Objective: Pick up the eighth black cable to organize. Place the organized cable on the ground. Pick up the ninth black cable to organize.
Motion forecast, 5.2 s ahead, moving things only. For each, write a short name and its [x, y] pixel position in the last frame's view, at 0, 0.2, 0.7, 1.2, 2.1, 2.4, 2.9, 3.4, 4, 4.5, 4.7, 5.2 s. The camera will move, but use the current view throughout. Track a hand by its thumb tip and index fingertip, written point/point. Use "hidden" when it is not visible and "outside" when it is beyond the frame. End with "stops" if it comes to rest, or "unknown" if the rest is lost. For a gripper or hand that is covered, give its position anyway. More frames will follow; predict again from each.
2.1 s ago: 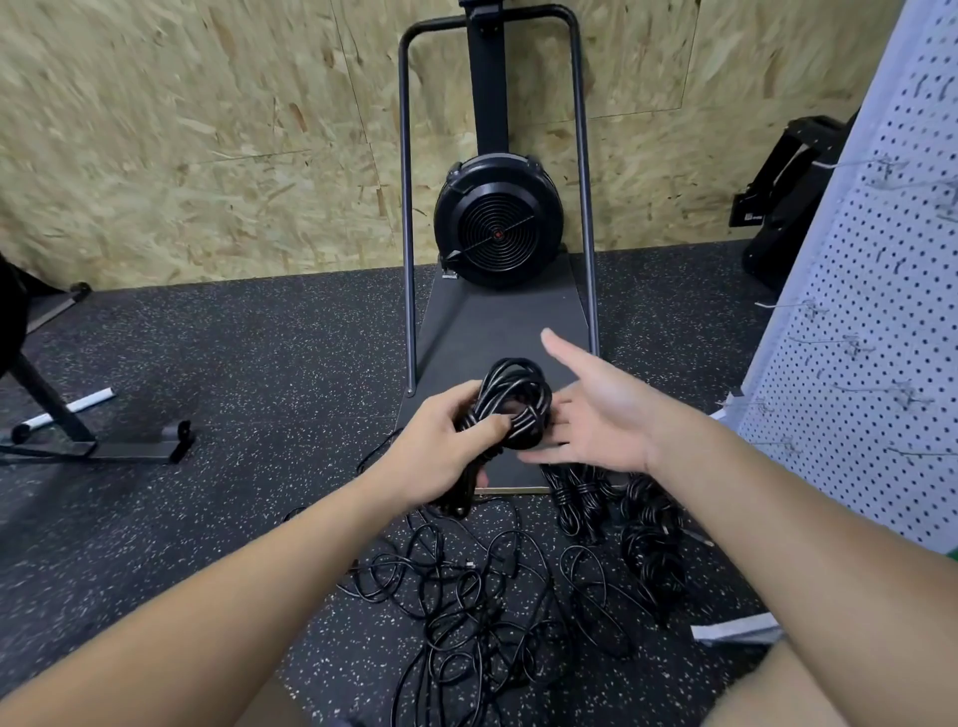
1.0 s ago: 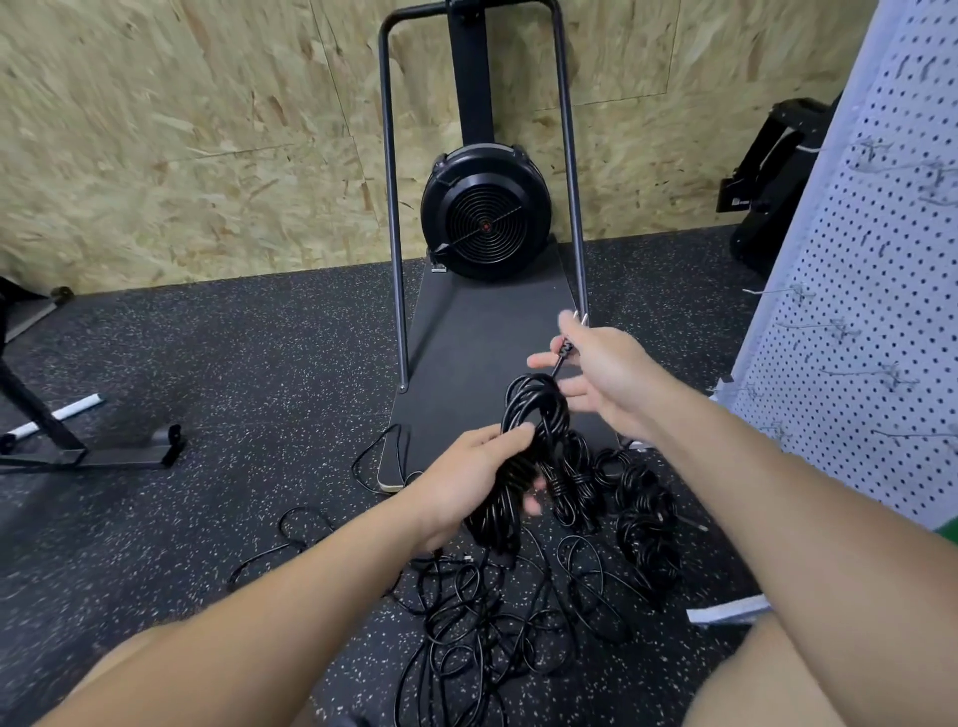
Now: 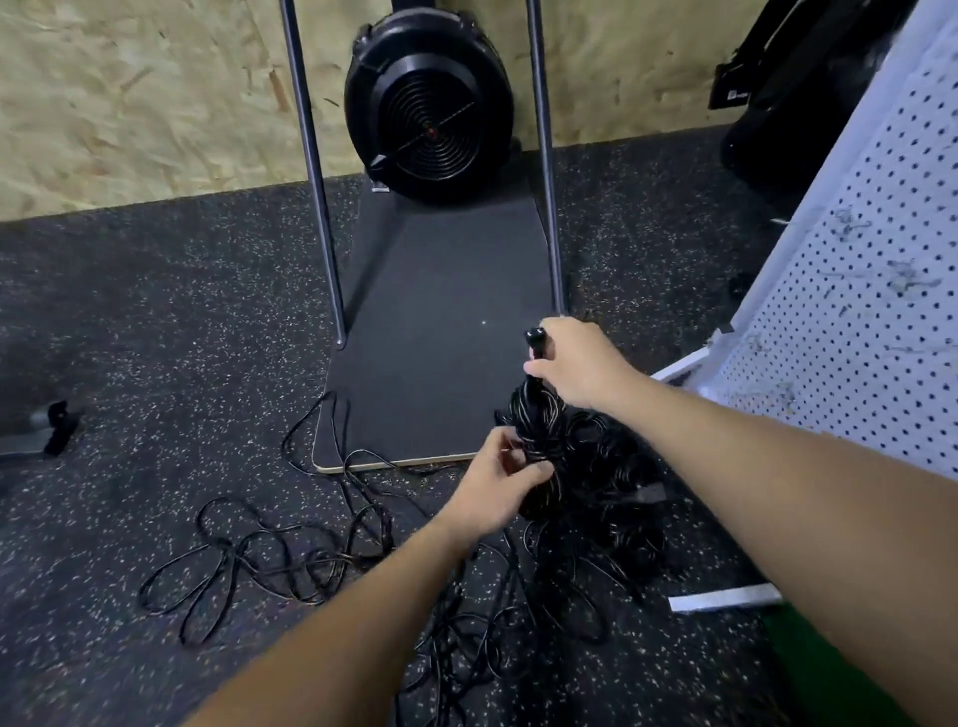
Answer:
coiled black power cable: [537, 418] [530, 406] [516, 409] [512, 474] stops
long loose black power cable: [472, 607] [472, 607] [472, 607] [459, 596] [443, 586] [404, 584] [442, 592] [414, 533] [405, 493] [416, 479] [386, 461] [379, 497]
left hand: [547, 468]/[528, 457] [547, 460]/[524, 455] [527, 444]/[509, 442] [474, 548]/[476, 553] [422, 548]/[420, 543] [382, 473]/[342, 460] [405, 509]/[408, 471] [446, 569]/[451, 562] [379, 433]/[378, 460] [362, 333]/[370, 366] [385, 407]/[411, 407] [397, 431]/[400, 461]
right hand: [529, 364]/[544, 360] [524, 379]/[546, 372] [532, 398]/[533, 372] [503, 548]/[497, 540] [473, 536]/[456, 513] [441, 472]/[412, 472] [417, 332]/[384, 298] [468, 287]/[439, 272] [464, 348]/[461, 317] [372, 466]/[366, 487] [389, 397]/[384, 416] [401, 374]/[407, 374]

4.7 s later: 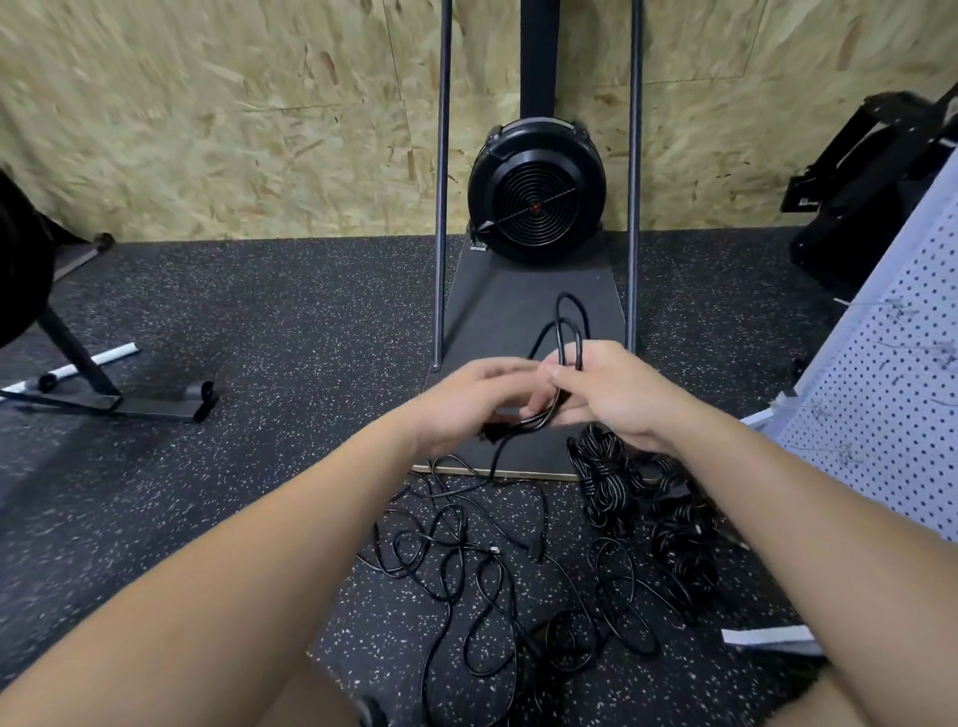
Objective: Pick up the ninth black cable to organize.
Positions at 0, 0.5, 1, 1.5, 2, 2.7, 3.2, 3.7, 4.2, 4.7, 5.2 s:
long loose black power cable: [509, 438] [498, 468] [488, 463] [528, 465] [526, 469] [538, 456] [536, 458] [544, 480] [514, 463] [523, 474] [565, 498]
left hand: [546, 377]/[555, 386] [541, 402]/[540, 424] [525, 352]/[541, 364] [552, 432]/[568, 449] [551, 419]/[534, 440] [546, 346]/[551, 365] [523, 412]/[547, 404] [559, 447]/[534, 462] [546, 368]/[543, 388] [513, 421]/[526, 400] [573, 471]/[567, 472]
right hand: [547, 373]/[538, 388] [555, 360]/[555, 363] [523, 435]/[527, 449] [596, 313]/[583, 329] [611, 361]/[600, 355] [537, 460]/[530, 453] [586, 354]/[579, 381] [603, 315]/[595, 357] [513, 484]/[507, 463] [552, 374]/[541, 408] [635, 304]/[609, 329]

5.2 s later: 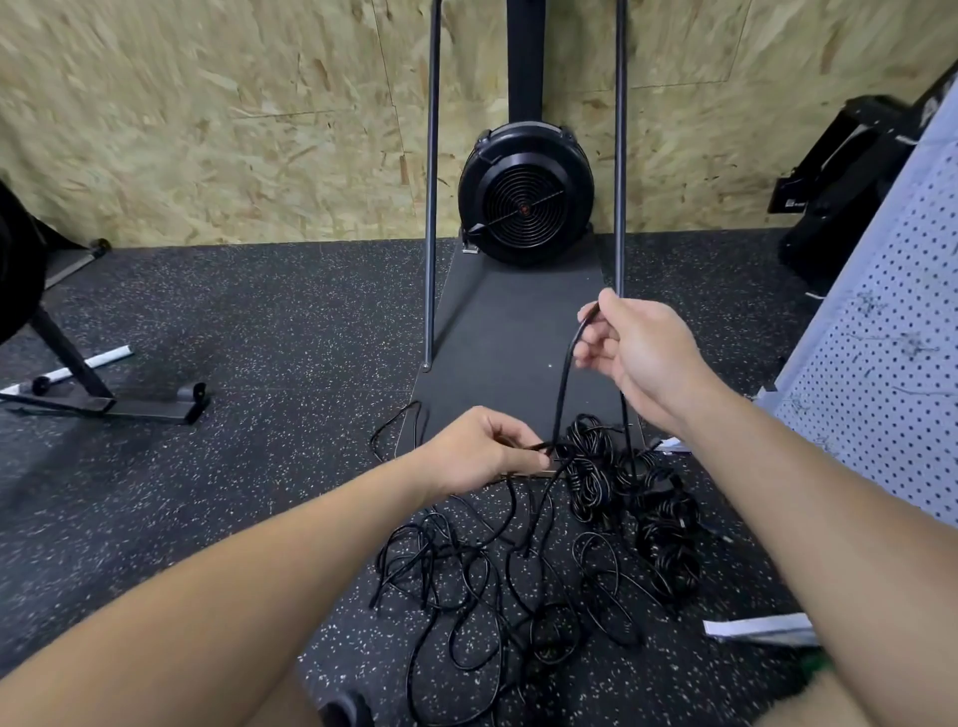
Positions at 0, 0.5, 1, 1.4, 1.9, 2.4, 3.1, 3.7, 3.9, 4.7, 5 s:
long loose black power cable: [539, 487] [501, 474] [511, 488] [512, 480] [510, 468] [528, 469] [522, 461] [488, 456] [485, 459] [524, 465] [521, 464]
left hand: [546, 461]/[541, 462] [536, 385]/[527, 404] [516, 378]/[523, 373] [526, 468]/[531, 463] [514, 381]/[515, 399] [517, 354]/[525, 358] [524, 433]/[519, 434] [518, 377]/[515, 376] [519, 369]/[517, 368] [523, 416]/[531, 405] [519, 369]/[505, 390]
right hand: [603, 297]/[578, 321] [532, 442]/[531, 430] [516, 429]/[509, 449] [560, 326]/[553, 351] [550, 398]/[548, 406] [515, 436]/[525, 452] [575, 309]/[560, 329] [494, 467]/[504, 459] [477, 456]/[484, 467] [594, 269]/[562, 283] [543, 352]/[536, 357]

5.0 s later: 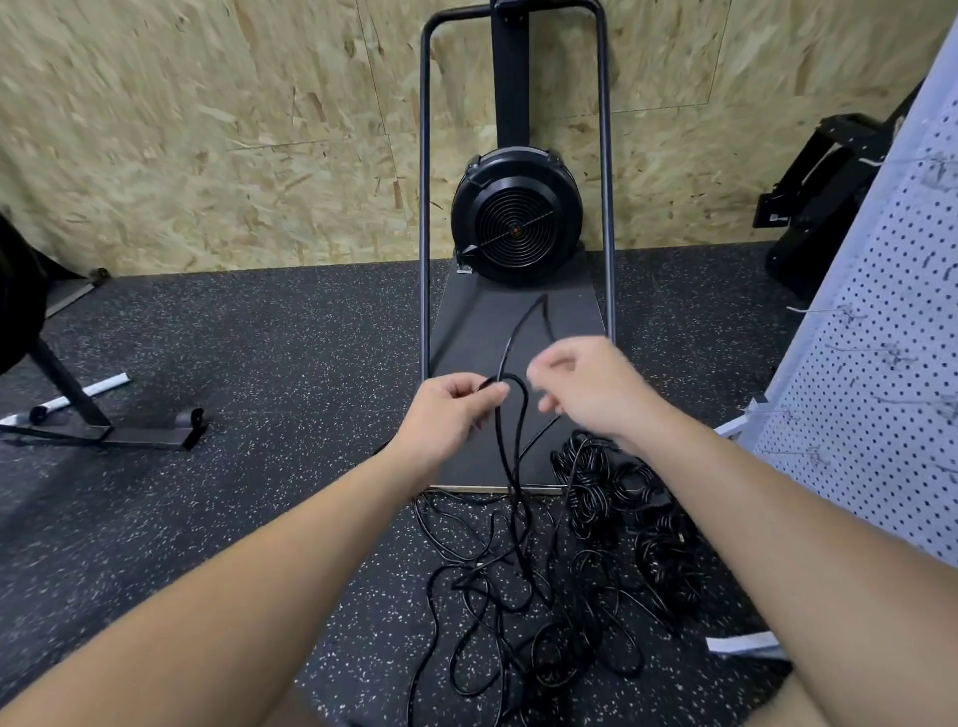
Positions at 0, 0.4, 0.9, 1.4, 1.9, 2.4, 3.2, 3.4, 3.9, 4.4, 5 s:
left hand: [509, 389]/[496, 410] [497, 364]/[483, 388] [537, 446]/[549, 443] [516, 377]/[511, 398] [504, 404]/[513, 402] [529, 421]/[518, 434] [507, 367]/[505, 382] [500, 358]/[506, 370] [524, 448]/[535, 446] [516, 380]/[516, 407] [482, 343]/[493, 358]
right hand: [532, 372]/[525, 376] [520, 451]/[518, 460] [537, 323]/[527, 342] [524, 453]/[525, 452] [546, 406]/[539, 417] [559, 352]/[540, 349] [510, 448]/[512, 432] [501, 444]/[503, 447] [546, 317]/[539, 319] [540, 391]/[536, 395] [531, 475]/[531, 475]

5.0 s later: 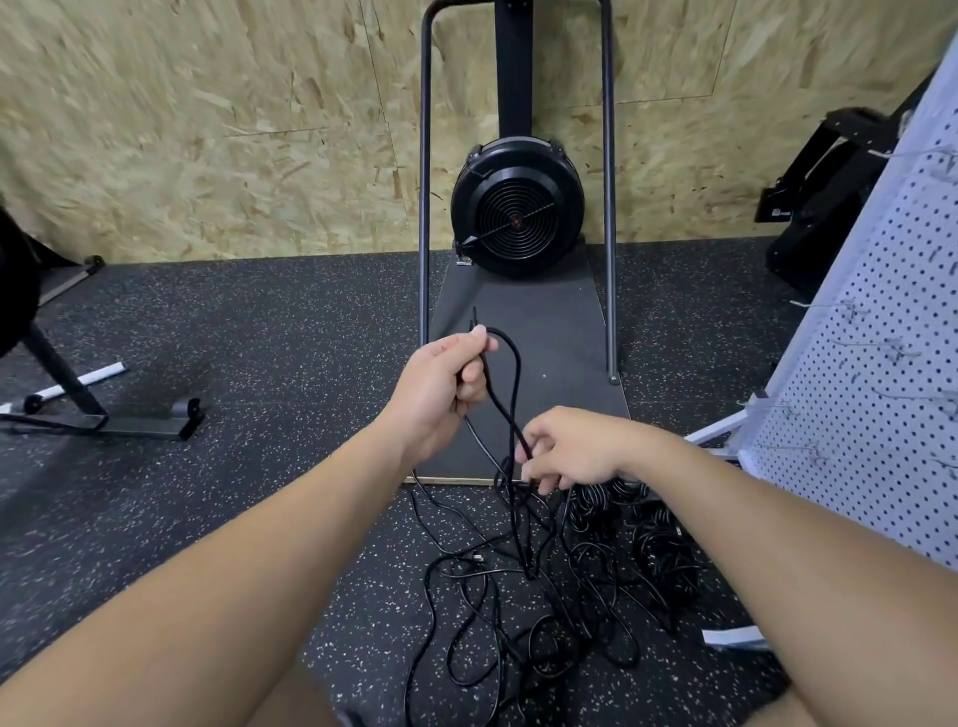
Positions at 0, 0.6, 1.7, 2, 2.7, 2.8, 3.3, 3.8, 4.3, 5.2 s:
long loose black power cable: [513, 480] [520, 481] [523, 483] [516, 472] [485, 467] [468, 468] [491, 450] [511, 451] [483, 429] [482, 425]
left hand: [484, 333]/[496, 349] [512, 443]/[538, 442] [516, 351]/[531, 380] [487, 394]/[502, 407] [493, 418]/[490, 419] [504, 411]/[498, 417] [511, 416]/[510, 410] [550, 364]/[567, 394] [489, 333]/[497, 351] [513, 362]/[529, 385]
right hand: [532, 467]/[531, 467] [581, 307]/[557, 315] [520, 424]/[516, 446] [579, 338]/[555, 352] [589, 380]/[589, 398] [556, 376]/[554, 371] [538, 347]/[534, 359] [581, 315]/[572, 325] [532, 436]/[509, 426] [531, 409]/[551, 398]

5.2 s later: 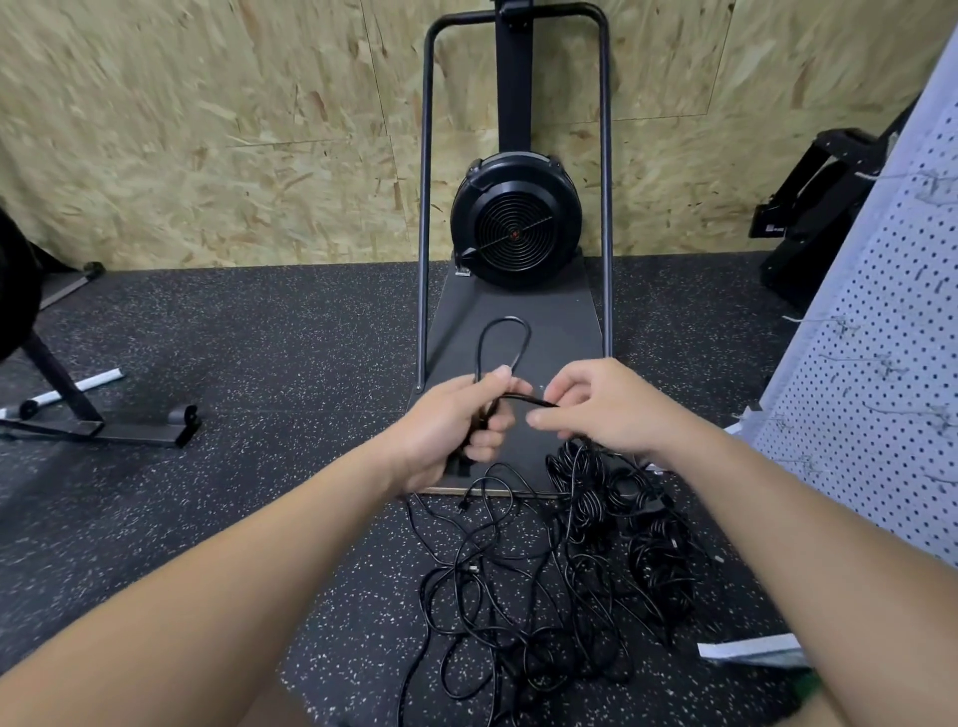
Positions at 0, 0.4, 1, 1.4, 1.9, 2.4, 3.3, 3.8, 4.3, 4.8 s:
long loose black power cable: [479, 435] [480, 404] [525, 415] [508, 409] [456, 406] [440, 399] [450, 399] [496, 411] [477, 401] [529, 414]
left hand: [511, 373]/[526, 396] [529, 423]/[510, 403] [567, 420]/[557, 419] [539, 387]/[541, 408] [460, 334]/[469, 349] [437, 335]/[437, 340] [451, 342]/[448, 357] [547, 435]/[524, 428] [507, 396]/[508, 397] [566, 425]/[551, 446]
right hand: [528, 420]/[547, 409] [547, 362]/[556, 382] [558, 322]/[561, 314] [573, 313]/[558, 326] [507, 481]/[518, 458] [501, 449]/[496, 475] [476, 468]/[508, 486] [512, 403]/[534, 382] [546, 380]/[551, 385] [563, 333]/[561, 337]

